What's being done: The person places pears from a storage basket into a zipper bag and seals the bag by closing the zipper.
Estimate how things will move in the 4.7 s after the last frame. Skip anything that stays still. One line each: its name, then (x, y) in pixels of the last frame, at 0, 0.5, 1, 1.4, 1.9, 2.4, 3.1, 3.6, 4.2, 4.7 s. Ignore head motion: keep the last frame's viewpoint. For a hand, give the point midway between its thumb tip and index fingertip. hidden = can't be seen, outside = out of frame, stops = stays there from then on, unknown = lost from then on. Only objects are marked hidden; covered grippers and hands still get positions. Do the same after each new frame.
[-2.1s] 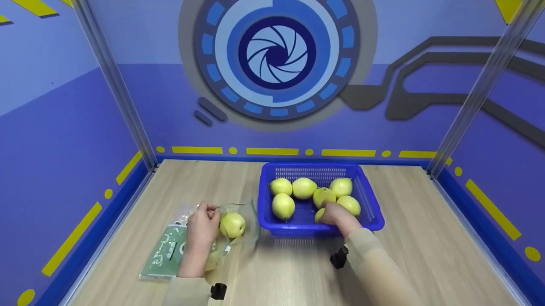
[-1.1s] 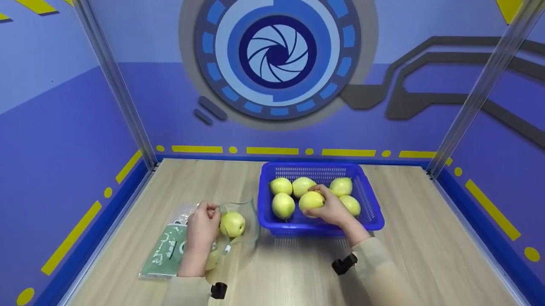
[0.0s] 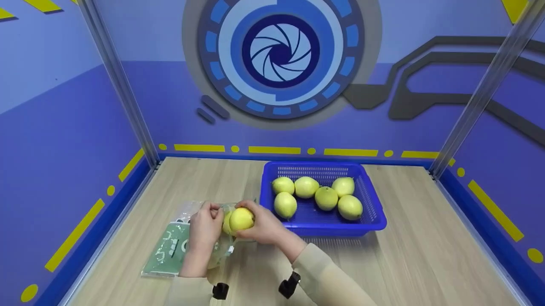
yellow pear: (241, 220) (233, 230) (229, 236) (234, 238) stops
right hand: (240, 223) (234, 235) (236, 236) (241, 226) (267, 203) (306, 193) (346, 203) (344, 206) (340, 210) (342, 202)

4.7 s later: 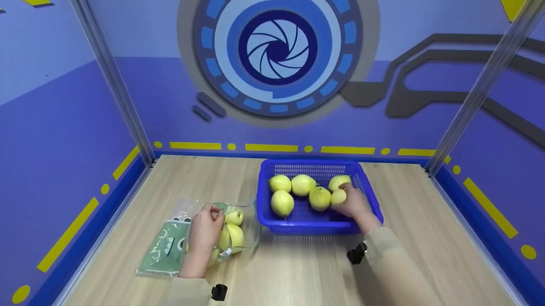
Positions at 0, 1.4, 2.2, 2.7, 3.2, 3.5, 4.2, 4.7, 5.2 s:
clear zipper bag with green cartoon print: (197, 239) (197, 239) (195, 240) (195, 240) (196, 239) (196, 238) (204, 214) (199, 213) (188, 203)
yellow pear: (340, 198) (277, 202) (232, 217) (223, 220) (217, 228) (217, 228) hidden hidden hidden
left hand: (224, 215) (224, 214) (221, 213) (217, 212) (216, 211) (214, 211) (172, 186) (155, 175) (164, 161)
right hand: (339, 200) (276, 201) (235, 218) (234, 223) (256, 244) (251, 240) (230, 192) (214, 174) (222, 185)

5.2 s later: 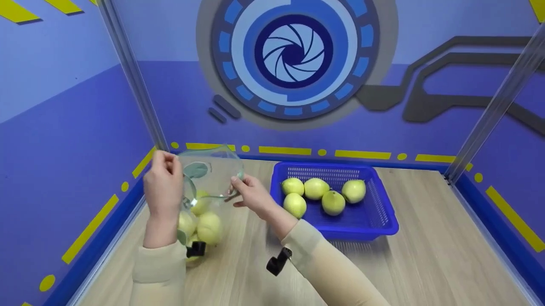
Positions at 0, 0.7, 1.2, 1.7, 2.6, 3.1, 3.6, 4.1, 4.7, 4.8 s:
clear zipper bag with green cartoon print: (203, 202) (225, 220) (224, 227) stops
darker yellow-green pear: (333, 202) (333, 202) (333, 202) (332, 200) (330, 203) (330, 196) (306, 186) (264, 205) (257, 224) (258, 224)
left hand: (180, 161) (244, 192) (247, 201) stops
right hand: (235, 186) (275, 219) (295, 202) (329, 195) (330, 204) (331, 196) (305, 186) (262, 208) stops

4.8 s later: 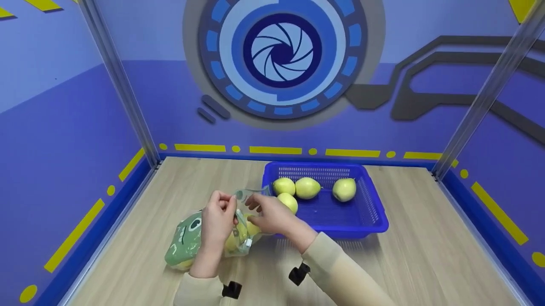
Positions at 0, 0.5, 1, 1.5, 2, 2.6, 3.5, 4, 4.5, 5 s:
yellow pear: (287, 204) (287, 204) (287, 204) (284, 206) (286, 209) (291, 199) (270, 204) (245, 217) (250, 223) (250, 223)
right hand: (251, 213) (280, 193) (291, 199) (283, 210) (285, 214) (291, 201) (266, 205) (241, 219) (253, 212) (294, 187)

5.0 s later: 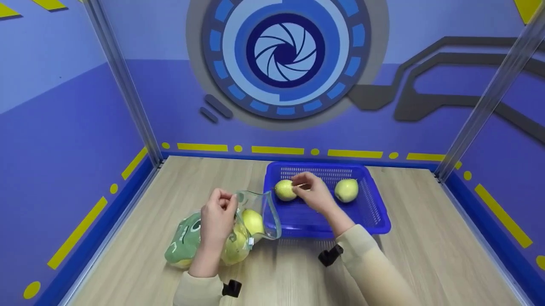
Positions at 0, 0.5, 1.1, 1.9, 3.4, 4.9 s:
yellow pear: (346, 190) (343, 188) (335, 201) (335, 200) (267, 213) (252, 224)
right hand: (296, 187) (338, 188) (338, 203) (333, 205) (264, 217) (256, 207)

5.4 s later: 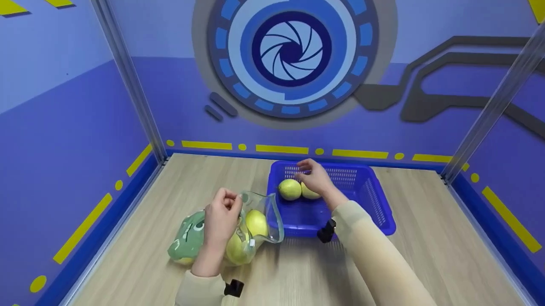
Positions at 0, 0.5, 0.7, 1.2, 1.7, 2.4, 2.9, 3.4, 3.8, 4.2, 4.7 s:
yellow pear: (311, 190) (310, 188) (310, 189) (313, 195) (312, 201) (310, 194) (309, 187) (295, 196) (266, 218) (251, 215) (249, 220)
right hand: (299, 174) (309, 189) (310, 192) (314, 197) (310, 203) (308, 196) (305, 187) (291, 193) (262, 215) (250, 217) (259, 221)

